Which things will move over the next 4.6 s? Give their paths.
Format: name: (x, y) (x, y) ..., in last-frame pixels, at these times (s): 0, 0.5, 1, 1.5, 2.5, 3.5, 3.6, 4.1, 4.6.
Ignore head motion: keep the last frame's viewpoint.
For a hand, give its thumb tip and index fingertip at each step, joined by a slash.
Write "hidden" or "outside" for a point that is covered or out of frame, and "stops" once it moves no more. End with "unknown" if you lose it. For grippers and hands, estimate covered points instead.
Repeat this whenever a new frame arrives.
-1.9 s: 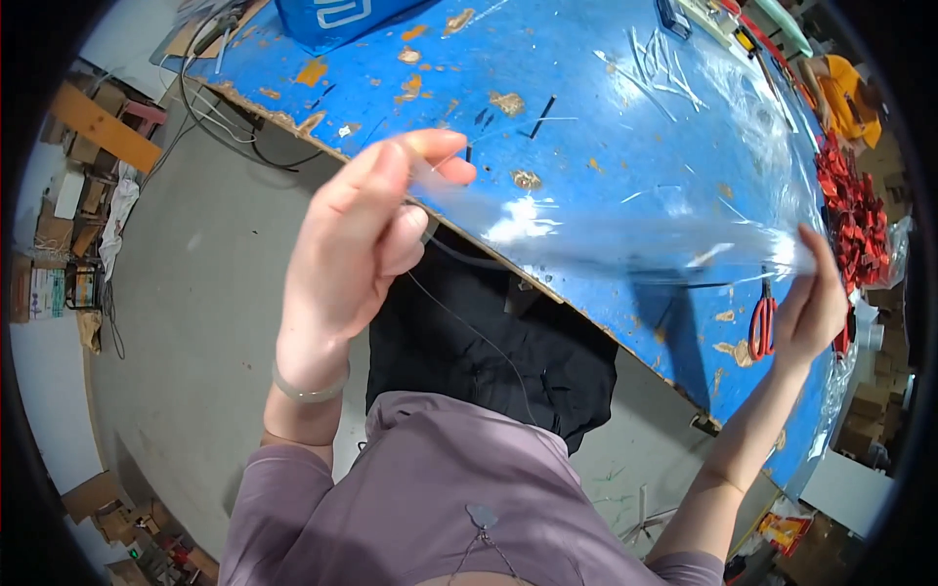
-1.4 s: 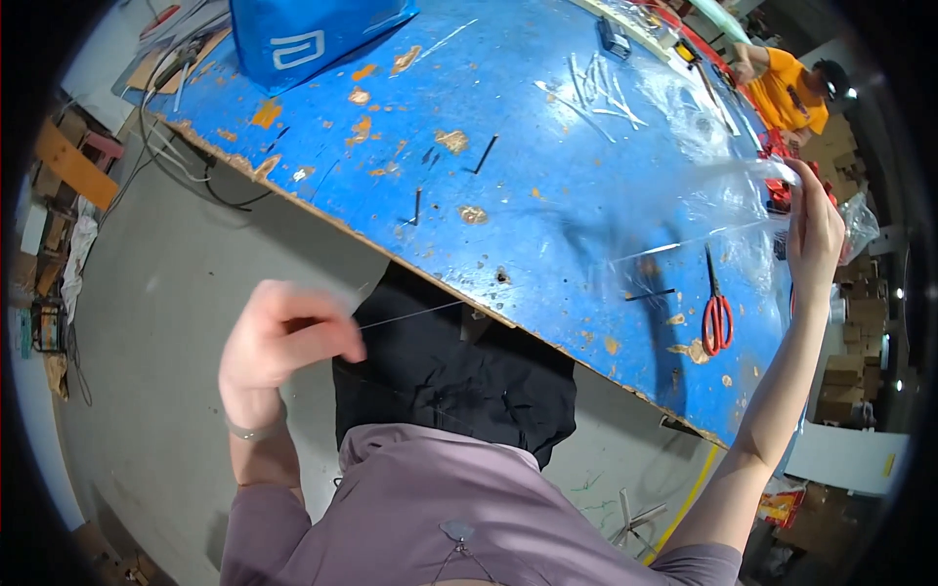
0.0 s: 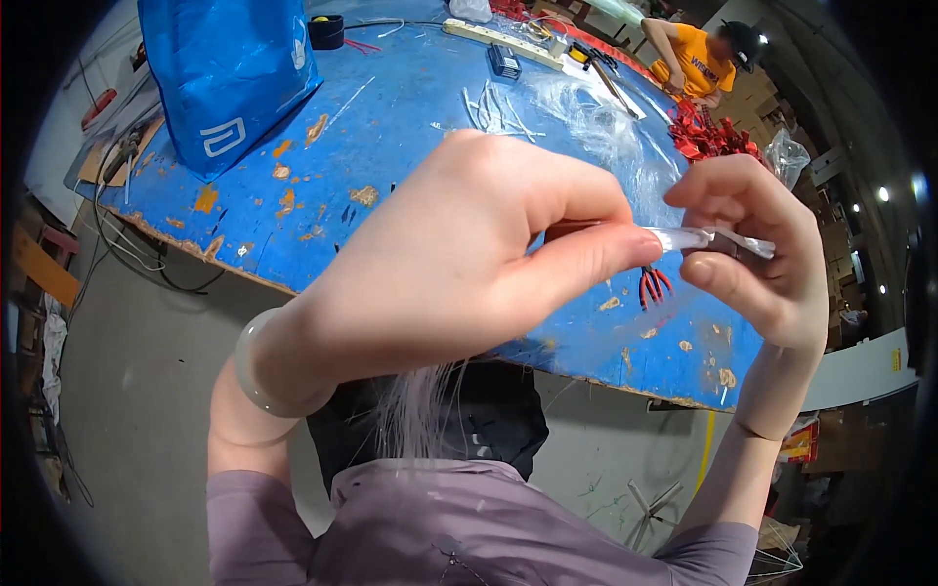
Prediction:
bundle of clear plastic line: (667, 239) (700, 131) (748, 159) (709, 150) hidden hidden hidden hidden hidden
single strand of clear plastic line: hidden hidden hidden hidden (429, 303) (436, 244) (433, 255) (416, 326) (464, 319)
left hand: (626, 263)/(603, 250) (477, 43)/(507, 78) (144, 469)/(160, 468) (198, 324)/(197, 357) (402, 297)/(414, 351) (437, 283)/(451, 280) (377, 266)/(402, 301) (311, 391)/(329, 413) (326, 402)/(341, 418)
right hand: (692, 261)/(682, 211) (792, 152)/(776, 129) (803, 181)/(797, 177) (745, 154)/(740, 154) (472, 318)/(454, 298) (424, 242)/(427, 214) (503, 232)/(510, 211) (554, 234)/(560, 216) (607, 219)/(609, 200)

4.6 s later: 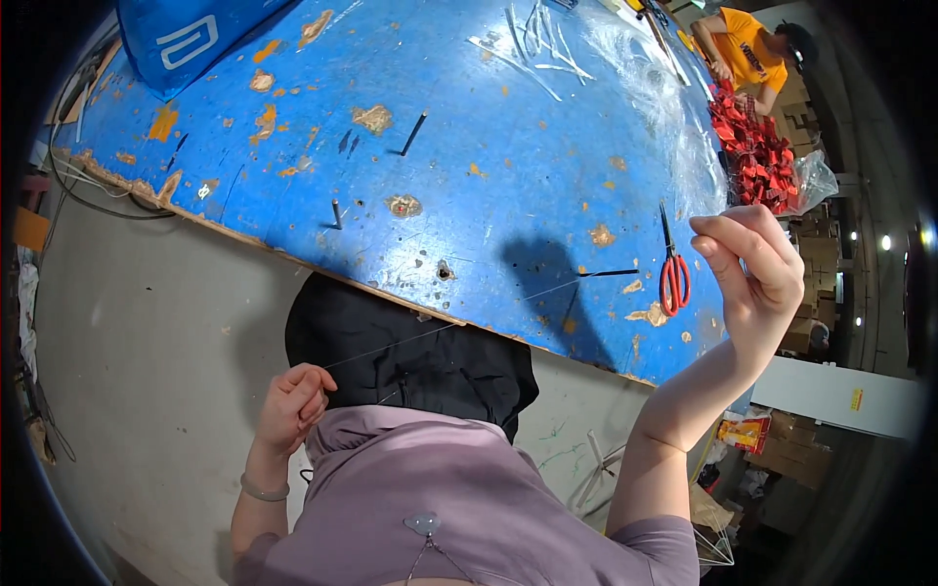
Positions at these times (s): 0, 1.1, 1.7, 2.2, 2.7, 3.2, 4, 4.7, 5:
single strand of clear plastic line: (498, 309) (481, 197) (414, 150) (409, 154) (405, 158) (421, 185) (417, 178) (399, 169) (402, 166)
left hand: (311, 369)/(328, 387) (447, 231)/(491, 205) (398, 177)/(413, 166) (421, 168)/(433, 165) (405, 166)/(418, 162) (404, 195)/(419, 190) (397, 198)/(398, 187) (391, 178)/(386, 186) (398, 190)/(392, 201)
right hand: (697, 239)/(707, 220) (492, 181)/(497, 164) (425, 118)/(429, 120) (452, 177)/(454, 175) (417, 149)/(418, 165) (423, 165)/(427, 168) (424, 167)/(422, 177) (417, 166)/(408, 173) (426, 163)/(426, 161)

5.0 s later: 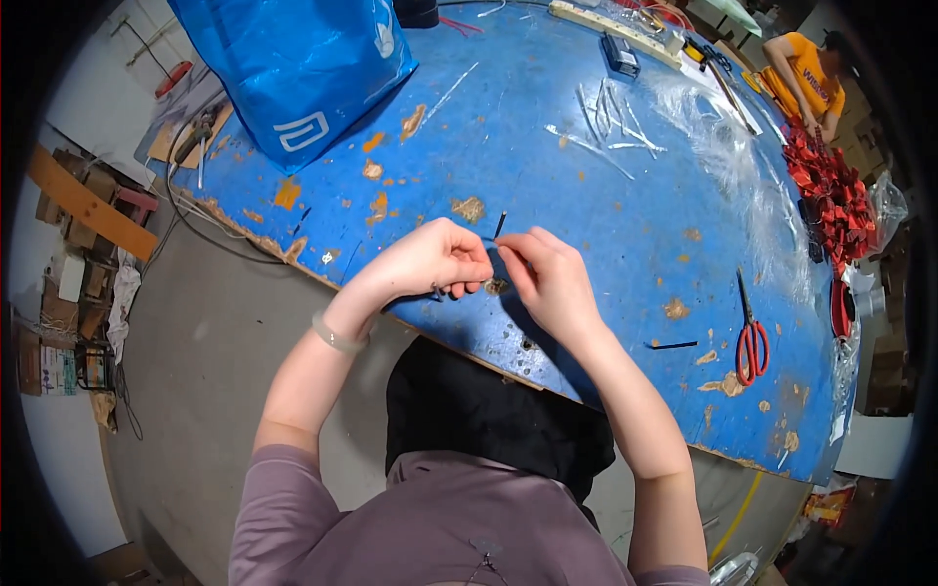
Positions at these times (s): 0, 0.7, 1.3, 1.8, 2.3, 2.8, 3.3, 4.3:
left hand: (490, 272)/(485, 280) (483, 271)/(479, 282) (486, 259)/(484, 270) (489, 243)/(488, 249) (484, 243)/(469, 231) (479, 249)/(460, 234) (492, 240)/(474, 230) (491, 255)/(489, 242)
right hand: (512, 250)/(512, 247) (503, 272)/(487, 254) (501, 265)/(501, 256) (500, 255)/(501, 250) (494, 252)/(491, 256) (499, 248)/(503, 245) (510, 250)/(517, 253) (517, 267)/(518, 263)

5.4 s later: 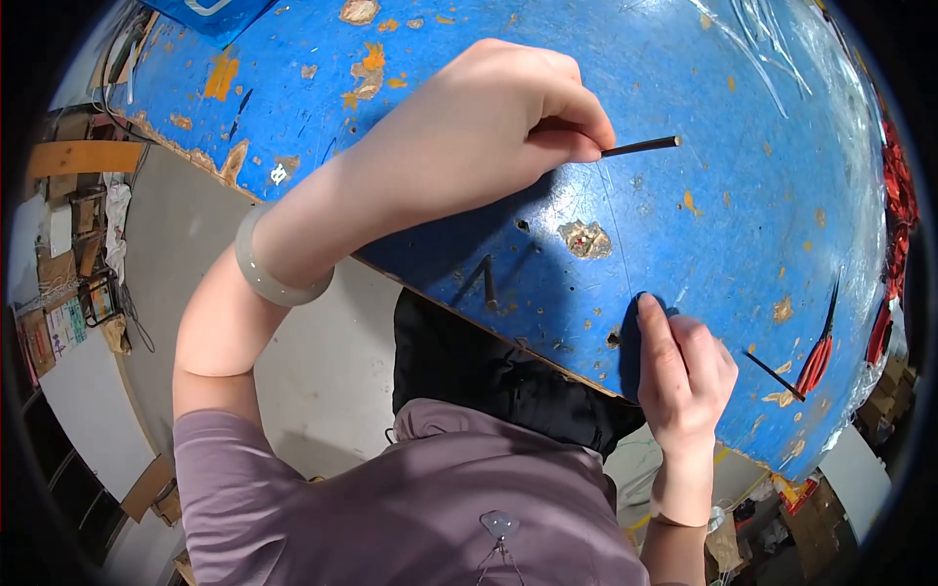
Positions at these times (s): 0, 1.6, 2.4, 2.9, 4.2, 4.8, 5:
single strand of clear plastic line: (617, 227) (703, 225) (717, 274) (604, 418) (531, 207) (647, 296) (657, 330)
left hand: (590, 149)/(599, 134) (573, 144)/(566, 127) (567, 117)/(566, 104) (584, 130)/(591, 106) (557, 117)/(590, 106) (567, 129)/(597, 118) (551, 151)/(584, 147)
right hand: (654, 333)/(655, 299) (822, 329)/(822, 340) (613, 506)/(612, 507) (490, 447)/(489, 442) (489, 132)/(495, 156) (648, 61)/(650, 65) (636, 95)/(630, 96)

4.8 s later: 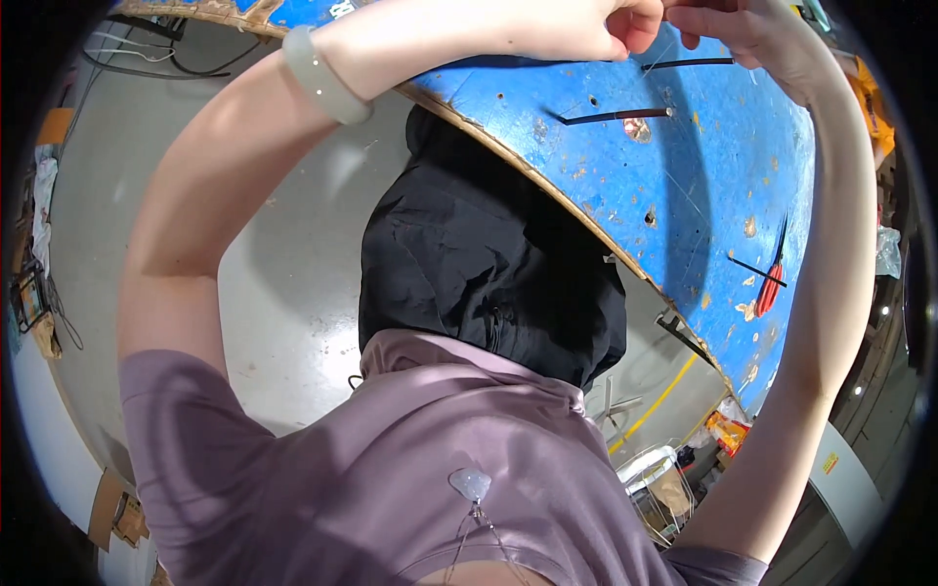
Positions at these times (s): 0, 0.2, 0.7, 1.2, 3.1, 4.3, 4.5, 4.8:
single strand of clear plastic line: (677, 183) (689, 209) (682, 207) (655, 88) (659, 192) (620, 476) (598, 402) (606, 366)
left hand: (632, 43)/(649, 43) (629, 52)/(650, 57) (614, 66)/(637, 71) (588, 110)/(634, 85) (695, 286)/(730, 247) (611, 476)/(600, 469) (610, 435)/(592, 443) (519, 331)/(515, 340)
right hand: (697, 18)/(690, 22) (676, 37)/(666, 37) (661, 51)/(660, 44) (693, 95)/(688, 92) (705, 378)/(693, 388) (623, 479)/(626, 475) (651, 479)/(652, 474) (691, 451)/(691, 444)

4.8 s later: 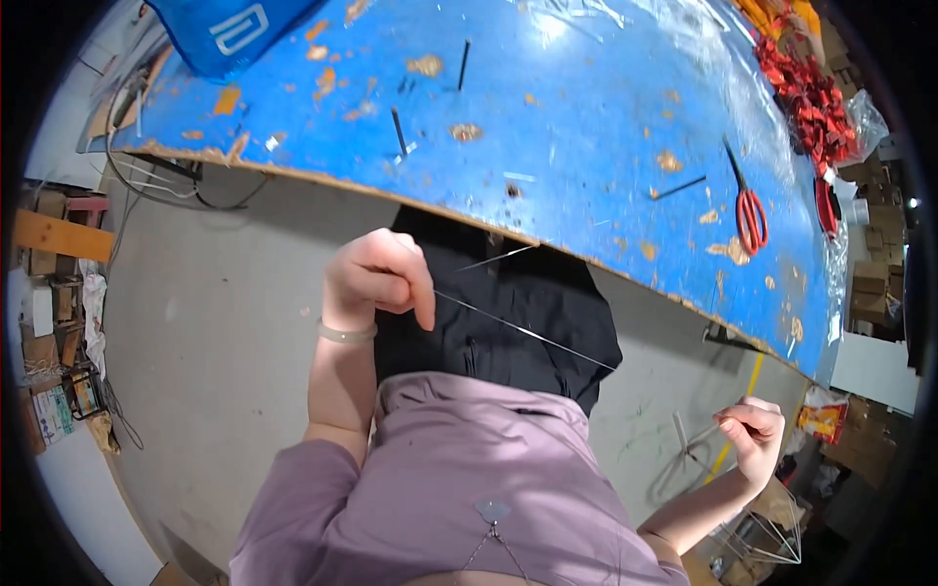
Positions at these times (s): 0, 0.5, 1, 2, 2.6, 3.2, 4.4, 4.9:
single strand of clear plastic line: (542, 338) (529, 184) (548, 180) (549, 193) (522, 165) (519, 169) (519, 177) hidden
left hand: (401, 300)/(422, 320) (304, 148)/(330, 157) (397, 52)/(410, 57) (413, 20)/(431, 10) (441, 92)/(424, 100) (434, 104)/(423, 111) (426, 106)/(419, 113) (451, 96)/(436, 105)
right hand: (723, 424)/(725, 418) (731, 264)/(731, 262) (676, 48)/(679, 63) (717, 402)/(709, 420) (715, 400)/(706, 414) unknown

